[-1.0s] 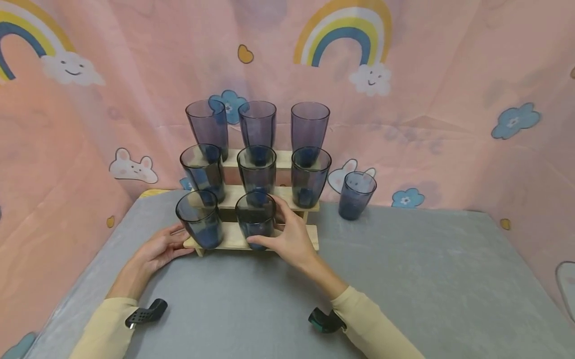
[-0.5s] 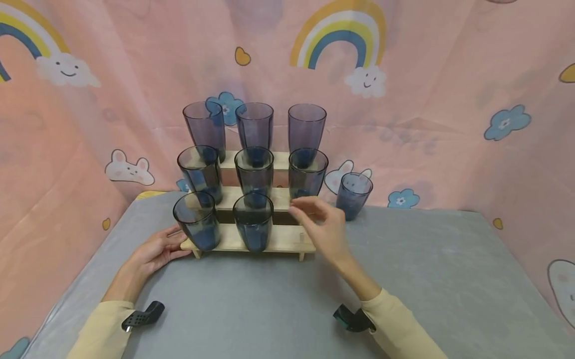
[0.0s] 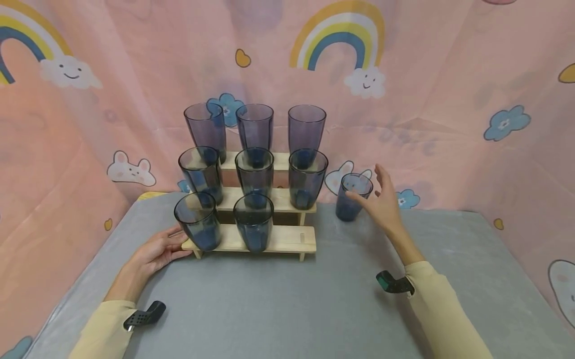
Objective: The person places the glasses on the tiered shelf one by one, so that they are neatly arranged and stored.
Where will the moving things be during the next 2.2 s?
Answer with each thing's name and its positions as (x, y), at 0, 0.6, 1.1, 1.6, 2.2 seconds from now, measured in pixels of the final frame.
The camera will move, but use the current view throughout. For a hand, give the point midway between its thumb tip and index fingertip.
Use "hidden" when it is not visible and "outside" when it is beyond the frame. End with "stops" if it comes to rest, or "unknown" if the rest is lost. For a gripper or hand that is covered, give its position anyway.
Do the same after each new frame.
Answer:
right hand: (369, 177) (364, 188) stops

